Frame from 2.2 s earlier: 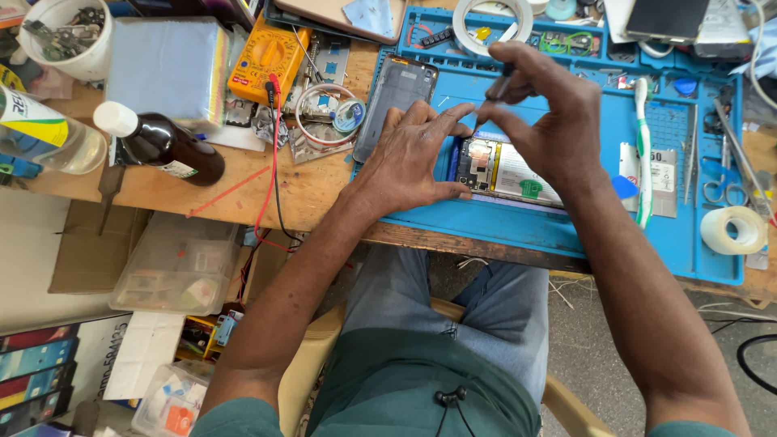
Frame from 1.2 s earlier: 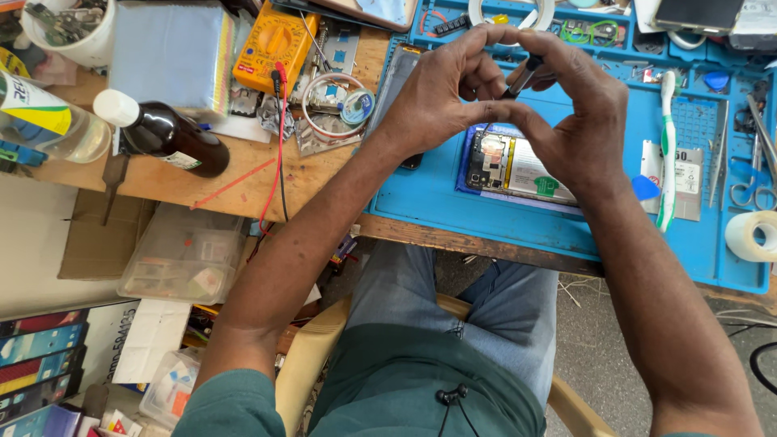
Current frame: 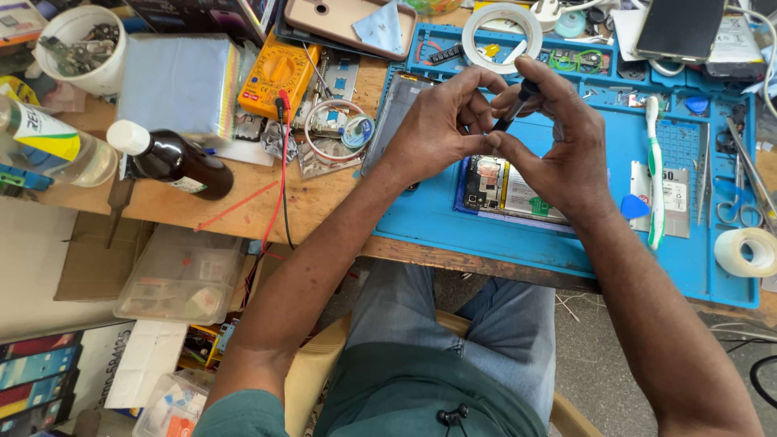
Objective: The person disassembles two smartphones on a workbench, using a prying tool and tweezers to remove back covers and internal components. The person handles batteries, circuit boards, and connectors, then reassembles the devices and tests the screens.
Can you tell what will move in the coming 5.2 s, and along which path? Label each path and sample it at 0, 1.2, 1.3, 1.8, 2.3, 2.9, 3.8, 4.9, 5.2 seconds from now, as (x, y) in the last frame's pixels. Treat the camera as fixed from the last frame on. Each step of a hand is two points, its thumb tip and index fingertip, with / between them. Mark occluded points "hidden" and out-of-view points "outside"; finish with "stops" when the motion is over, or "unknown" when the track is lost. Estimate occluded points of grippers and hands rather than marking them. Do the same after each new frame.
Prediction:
black precision screwdriver: (512, 110) (517, 130) (514, 131) (503, 139) (501, 128) (504, 130) (501, 131) (503, 150) (502, 153)
left hand: (502, 147)/(503, 93) (473, 220)/(481, 128) (475, 221)/(482, 128) (475, 221)/(481, 131) (482, 158)/(495, 99) (499, 169)/(495, 94) (497, 171)/(502, 99) (472, 218)/(481, 133) (473, 217)/(478, 139)
right hand: (496, 132)/(523, 62) (509, 135)/(534, 86) (505, 136)/(528, 88) (489, 143)/(511, 93) (487, 152)/(509, 84) (489, 151)/(509, 90) (491, 157)/(509, 85) (495, 155)/(514, 104) (485, 164)/(502, 110)

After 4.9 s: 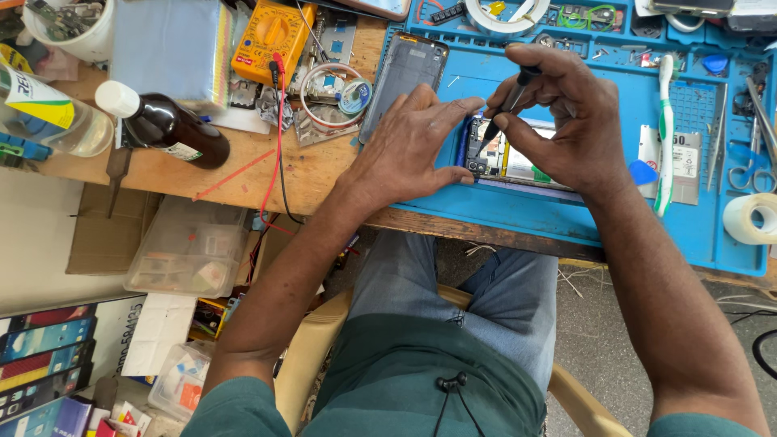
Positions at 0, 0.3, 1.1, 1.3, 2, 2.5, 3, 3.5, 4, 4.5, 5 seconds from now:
black precision screwdriver: (504, 109) (502, 111) (506, 108) (508, 106) (502, 106) (508, 107) (538, 83) (578, 57) (549, 83) stops
opened smartphone with exposed battery: (522, 163) (521, 163) (525, 162) (525, 162) (525, 162) (527, 162) (531, 156) (531, 156) (527, 154) (518, 150) (512, 148)
left hand: (473, 185)/(482, 95) (473, 184)/(479, 102) (499, 150)/(500, 81) (497, 145)/(507, 74) (500, 146)/(502, 81) (480, 176)/(492, 87) (479, 146)/(471, 134) (469, 181)/(475, 98) (479, 185)/(486, 103) (482, 190)/(484, 111) (480, 190)/(483, 114)
right hand: (496, 116)/(515, 58) (485, 126)/(503, 65) (496, 125)/(504, 64) (494, 124)/(505, 63) (495, 133)/(507, 63) (497, 128)/(507, 47) (526, 96)/(579, 13) (569, 71)/(564, 30) (540, 128)/(525, 104) (505, 154)/(512, 107) (502, 154)/(509, 104)

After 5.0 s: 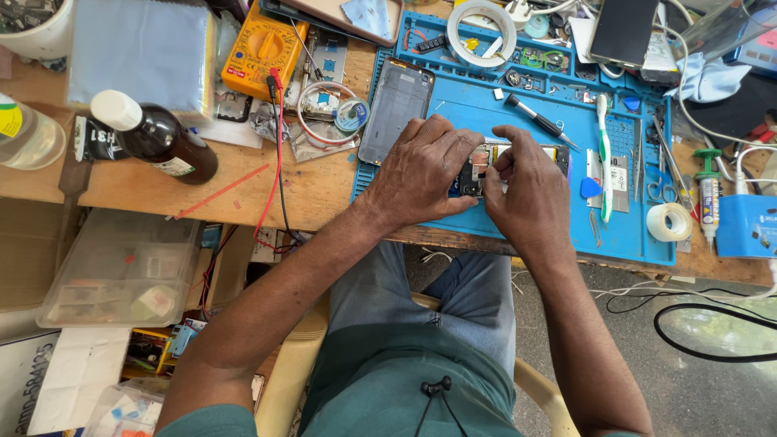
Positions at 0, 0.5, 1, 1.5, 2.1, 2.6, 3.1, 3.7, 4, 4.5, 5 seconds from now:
opened smartphone with exposed battery: (498, 168) (499, 167) (501, 165) (503, 166) (504, 163) (500, 169) (511, 170) (525, 84) (526, 105) (531, 115) (527, 115)
thin silver metal bracket: hidden hidden hidden hidden (486, 155) (516, 131) (410, 117) stops
left hand: (471, 203)/(478, 139) (471, 202)/(477, 139) (472, 203)/(474, 136) (470, 205)/(473, 142) (471, 205)/(473, 151) (471, 201)/(471, 144) (466, 200)/(470, 140) (476, 56)/(541, 57) (497, 64)/(560, 82) (509, 75)/(555, 97) (508, 74)/(562, 102)
right hand: (490, 172)/(498, 131) (496, 170)/(501, 130) (486, 169)/(509, 124) (486, 167)/(499, 147) (488, 166)/(508, 146) (507, 144)/(526, 118) (496, 168)/(490, 100) (506, 139)/(572, 73) (577, 107)/(598, 72) (569, 102)/(582, 61) (586, 102)/(610, 48)

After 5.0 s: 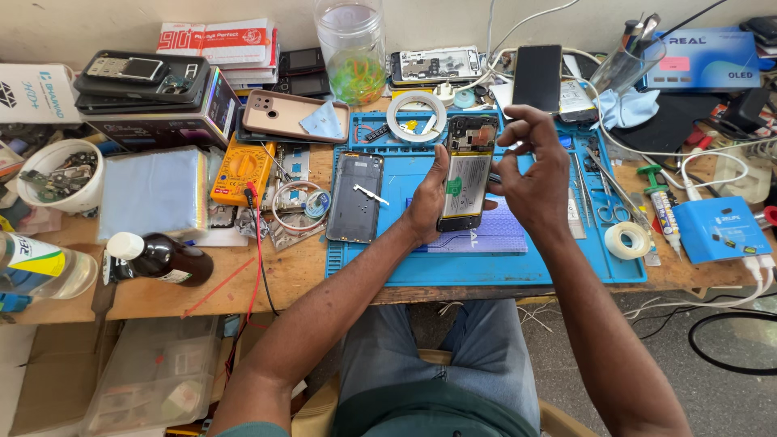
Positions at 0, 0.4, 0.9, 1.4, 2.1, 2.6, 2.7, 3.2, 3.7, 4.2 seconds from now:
left hand: (437, 147)/(493, 157) (434, 146)/(492, 156) (440, 150)/(490, 163) (441, 151)/(493, 168) (443, 152)/(495, 170) (444, 153)/(494, 173) (443, 153)/(494, 172) (430, 147)/(488, 153) (432, 151)/(484, 152) (434, 155)/(480, 157)
right hand: (505, 157)/(506, 115) (494, 154)/(499, 139) (488, 165)/(490, 151) (489, 164)/(494, 153) (492, 164)/(497, 156) (493, 166)/(497, 160) (492, 167)/(497, 161) (466, 210)/(501, 176) (454, 221)/(481, 175) (455, 202)/(480, 158)

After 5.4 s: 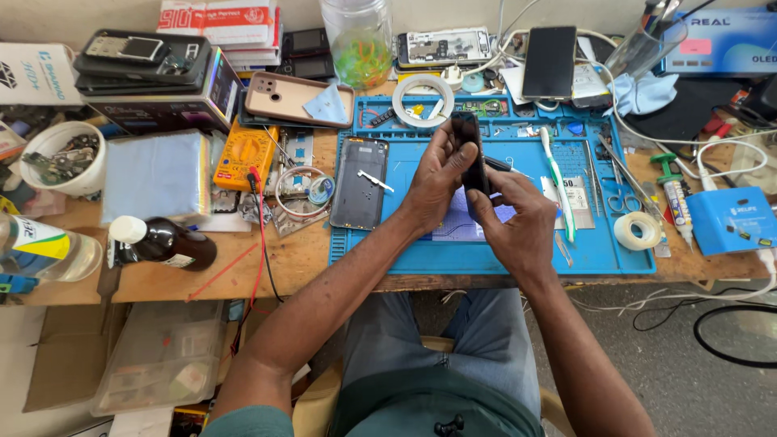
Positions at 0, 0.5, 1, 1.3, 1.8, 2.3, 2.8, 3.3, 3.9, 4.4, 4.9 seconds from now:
opened smartphone with exposed battery: (471, 164) (474, 176) stops
left hand: (470, 146)/(472, 124) (472, 150)/(474, 127) (475, 152)/(474, 125) (478, 154)/(474, 123) stops
right hand: (472, 196)/(478, 169) (489, 176)/(488, 169) (490, 177)/(489, 170) stops

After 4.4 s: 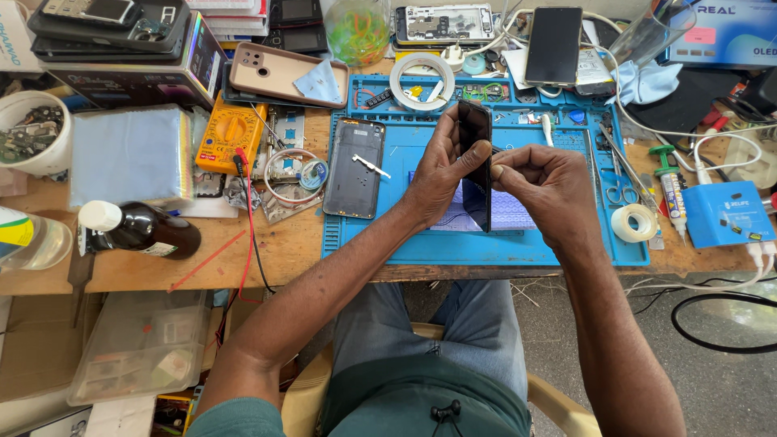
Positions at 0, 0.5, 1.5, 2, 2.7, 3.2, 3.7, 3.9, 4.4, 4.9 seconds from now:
opened smartphone with exposed battery: (477, 168) (476, 165) (466, 151) (496, 147) (470, 200) stops
left hand: (484, 146)/(479, 109) (484, 146)/(480, 109) (468, 128)/(457, 98) (467, 131)/(473, 119) (437, 143)/(436, 129) (432, 236)/(439, 207) (430, 244)/(441, 211) (428, 243)/(440, 211) (433, 227)/(438, 192) (434, 229)/(440, 194)
right hand: (496, 171)/(495, 164) (495, 170)/(494, 165) (477, 188)/(487, 164) (511, 177)/(506, 161) (497, 226)/(483, 204) (488, 231)/(483, 206) stops

